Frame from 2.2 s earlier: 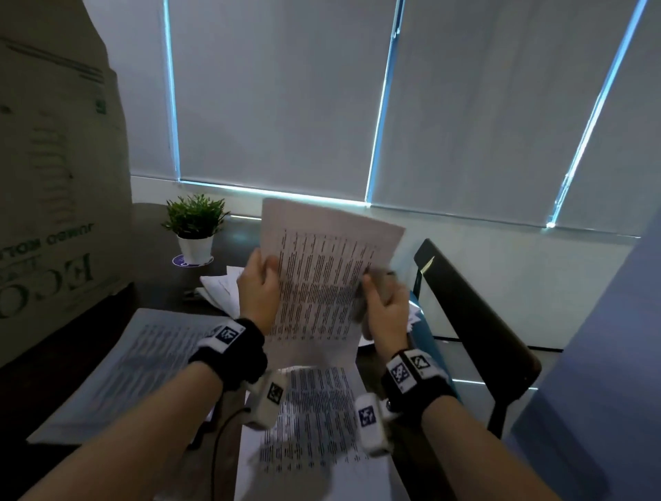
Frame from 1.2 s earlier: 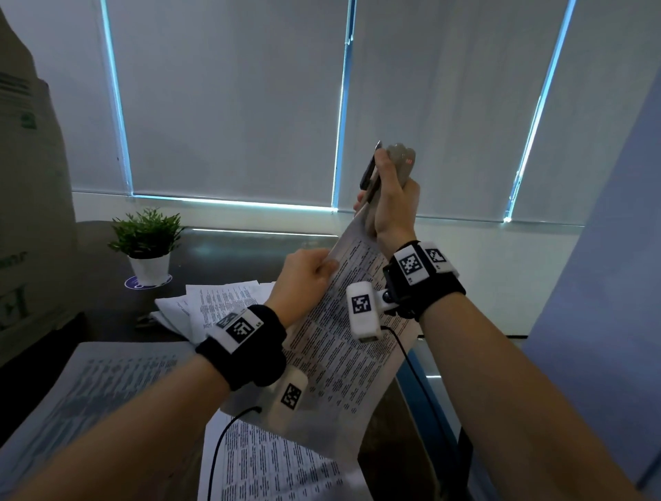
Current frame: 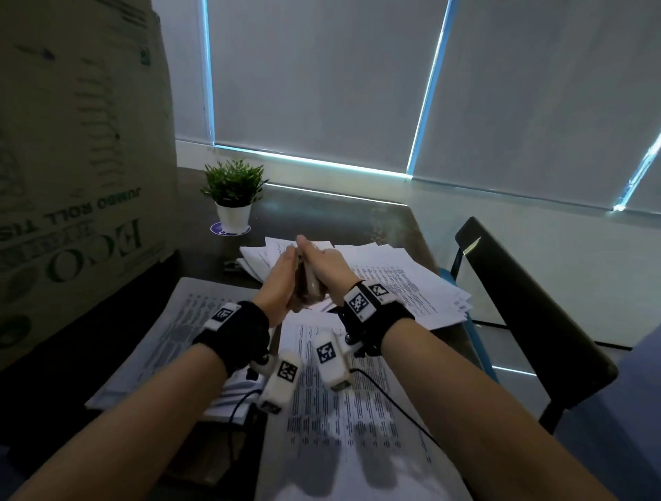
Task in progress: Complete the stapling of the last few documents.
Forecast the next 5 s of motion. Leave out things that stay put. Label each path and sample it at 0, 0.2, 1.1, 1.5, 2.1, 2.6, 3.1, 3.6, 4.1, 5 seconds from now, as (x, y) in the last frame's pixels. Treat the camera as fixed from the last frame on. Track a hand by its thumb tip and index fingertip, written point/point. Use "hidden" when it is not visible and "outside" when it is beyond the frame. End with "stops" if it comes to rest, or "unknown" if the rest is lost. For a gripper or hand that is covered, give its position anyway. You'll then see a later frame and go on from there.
grey metal stapler: (309, 277) (268, 268) (201, 266) (193, 276) (193, 276) (188, 277) (188, 275) (245, 231) (346, 203) (385, 210)
small strip of staples: hidden hidden hidden hidden hidden hidden (206, 245) (254, 206) (353, 186) (390, 200)
left hand: (293, 246)/(316, 258) (267, 258)/(274, 261) (200, 259)/(203, 252) (190, 266)/(189, 258) (192, 266)/(190, 259) (182, 264)/(186, 257) (180, 261)/(179, 249) (234, 213)/(241, 202) (339, 176)/(348, 157) (379, 185)/(394, 164)
right hand: (294, 236)/(299, 269) (249, 261)/(260, 249) (243, 234)/(242, 243) (232, 271)/(231, 266) (225, 264)/(225, 256) (204, 268)/(204, 271) (217, 244)/(209, 242) (259, 217)/(251, 205) (361, 192)/(354, 181) (397, 215)/(393, 199)

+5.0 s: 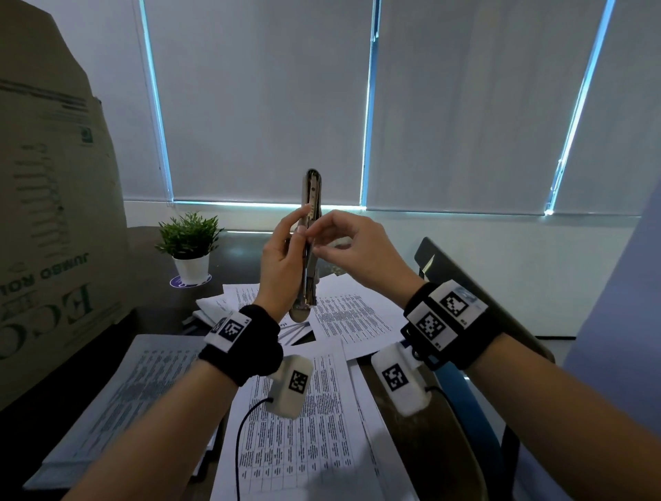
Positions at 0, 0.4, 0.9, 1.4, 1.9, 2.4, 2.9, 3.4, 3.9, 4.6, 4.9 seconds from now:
grey metal stapler: (309, 246) (308, 269) (312, 305) (310, 358) (329, 374) (350, 243) (339, 217) (412, 210) (415, 304) (332, 369) (352, 358)
printed paper document: (302, 426) (302, 426) (302, 426) (302, 426) (292, 430) (314, 390) (327, 381) (339, 376) (351, 305) (337, 321) (337, 321)
printed paper document: hidden hidden hidden hidden hidden outside outside outside outside (305, 454) (305, 452)
left hand: (299, 226)/(310, 207) (301, 243)/(314, 230) (308, 299)/(323, 293) (270, 328)/(273, 332) (260, 370)/(254, 372) (294, 315)/(298, 319) (317, 293)/(317, 301) (303, 341)/(308, 338) (312, 290)/(313, 290) (283, 403)/(263, 389) (282, 403)/(240, 367)
right hand: (317, 250)/(310, 236) (339, 226)/(339, 217) (335, 277)/(319, 268) (304, 344)/(299, 350) (324, 370)/(321, 374) (336, 238)/(336, 244) (329, 207)/(327, 221) (411, 194)/(395, 213) (419, 283)/(406, 299) (342, 339)/(323, 362) (358, 337)/(340, 350)

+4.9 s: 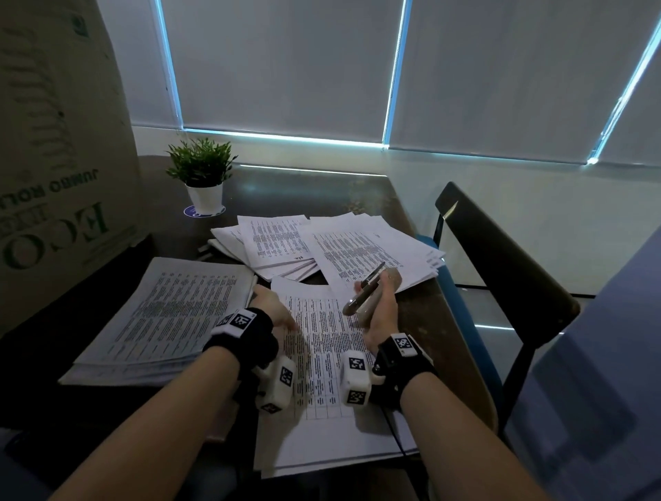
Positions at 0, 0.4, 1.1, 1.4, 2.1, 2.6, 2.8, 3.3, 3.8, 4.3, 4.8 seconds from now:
grey metal stapler: (370, 292) (368, 295) (371, 189) (379, 243) (466, 44) (498, 77) (510, 144) (404, 263) (367, 295) (366, 297) (332, 293)
printed paper document: (322, 372) (322, 370) (278, 198) (322, 234) (401, 262) (408, 267) (385, 242) (365, 245) stops
printed paper document: hidden hidden (335, 383) (335, 383) (335, 383) (335, 383) (335, 383) (335, 383) (325, 367) (322, 365) (309, 375)
left hand: (297, 329)/(256, 294) (294, 310)/(279, 292) (222, 140)/(229, 130) (270, 199)/(276, 206) (377, 166)/(370, 187) (384, 228)/(392, 225) (335, 246)/(338, 254) (315, 252)/(317, 253) (294, 320)/(275, 309) (295, 313)/(284, 306) (296, 323)/(305, 278)
right hand: (377, 272)/(357, 283) (379, 273)/(358, 286) (353, 170)/(344, 190) (362, 229)/(370, 237) (449, 25)/(434, 56) (479, 46)/(459, 92) (500, 114)/(483, 137) (408, 242)/(390, 260) (369, 275)/(357, 290) (367, 276)/(355, 292) (307, 279)/(310, 291)

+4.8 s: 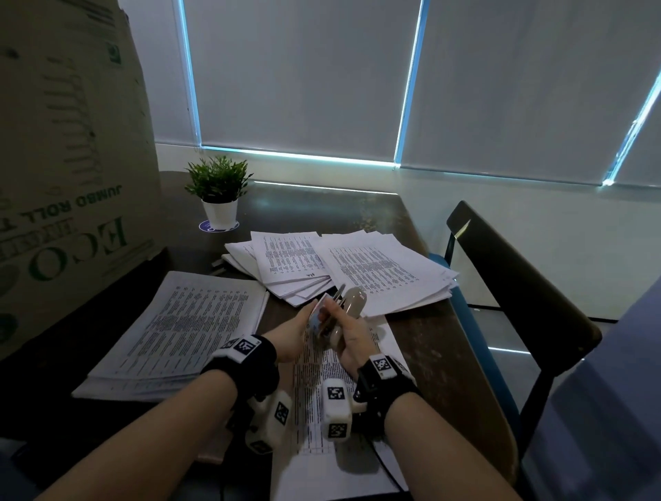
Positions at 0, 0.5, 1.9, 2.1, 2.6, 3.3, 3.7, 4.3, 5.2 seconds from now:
grey metal stapler: (344, 313) (344, 308) (355, 315) (358, 316) (345, 187) (292, 52) hidden hidden outside
printed paper document: (320, 398) (317, 394) (314, 386) (314, 383) (316, 353) (316, 350) (332, 345) (338, 342) (340, 189)
left hand: (307, 343)/(317, 297) (300, 345)/(318, 298) (304, 337)/(305, 280) (305, 320)/(302, 333) (291, 300)/(290, 315) (313, 256)/(306, 268) (330, 247)/(324, 258) (332, 253)/(322, 276) (315, 148)/(330, 131)
right hand: (320, 298)/(322, 310) (330, 304)/(325, 307) (329, 310)/(336, 316) (334, 305)/(338, 312) (321, 210)/(323, 216) (313, 154)/(313, 172) (333, 128)/(330, 168) (371, 176)/(375, 192) (403, 30)/(392, 57)

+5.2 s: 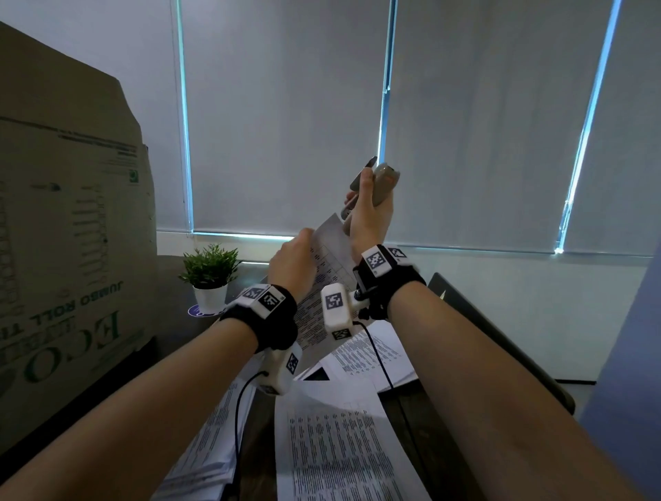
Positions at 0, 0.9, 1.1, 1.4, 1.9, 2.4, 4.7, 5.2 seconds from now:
grey metal stapler: (373, 189) (415, 183) (434, 206) (413, 346) (107, 398) stops
printed paper document: (323, 289) (340, 288) (343, 283) (348, 310) (340, 454) (329, 341) (339, 421) (337, 449)
printed paper sheet: (339, 449) (339, 449) (339, 449) (339, 449) (339, 449) (360, 448) (339, 426) (336, 454)
left hand: (301, 251)/(314, 237) (343, 252)/(345, 235) (316, 245)/(319, 235) (313, 291)/(308, 278) (294, 410)/(282, 414) (287, 333)/(289, 333) (174, 363)/(167, 364) (302, 383)/(291, 380)
right hand: (363, 172)/(358, 186) (410, 164)/(393, 187) (432, 184)/(417, 200) (411, 318)/(411, 334) (395, 378)/(406, 388) (366, 313)/(364, 299) (218, 430)/(224, 410) (361, 396)/(374, 394)

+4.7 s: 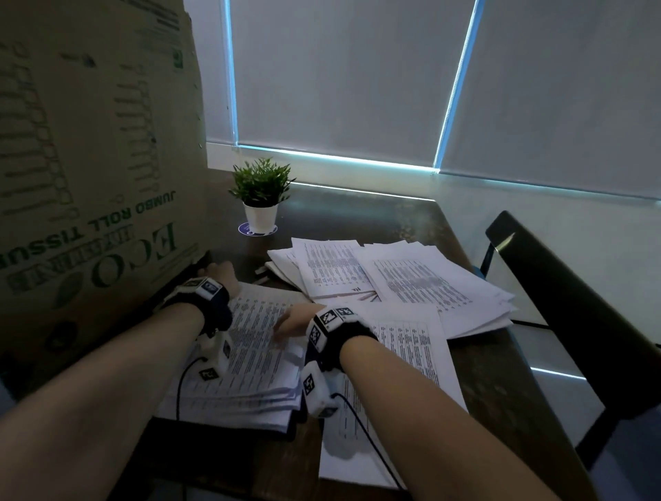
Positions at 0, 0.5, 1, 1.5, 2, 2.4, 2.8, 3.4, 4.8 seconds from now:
printed paper document: (418, 284) (418, 284) (423, 285) (429, 286) (434, 287) (419, 286) (427, 289) (452, 202) (433, 277)
printed paper document: (398, 356) (393, 382) (423, 256) (385, 341) (364, 408) stops
printed paper sheet: (398, 362) (394, 388) (434, 270) (397, 363) (363, 433) hidden hidden hidden hidden
loose stack of printed documents: (432, 286) (432, 286) (432, 286) (432, 286) (433, 286) (419, 287) (427, 292) (447, 203) (432, 284)
left hand: (235, 282)/(228, 281) (369, 319)/(355, 313) (380, 220)/(387, 209) (350, 297)/(342, 294) (413, 291)/(408, 292) (403, 278)/(381, 282) (405, 284)/(391, 271) (411, 224)/(408, 208) (414, 282)/(399, 283)
right hand: (278, 348)/(282, 329) (431, 340)/(443, 338) (491, 233)/(497, 218) (457, 325)/(456, 315) (473, 291)/(477, 291) (453, 275)/(471, 285) (471, 291)/(482, 297) (489, 232)/(485, 227) (477, 287)/(488, 286)

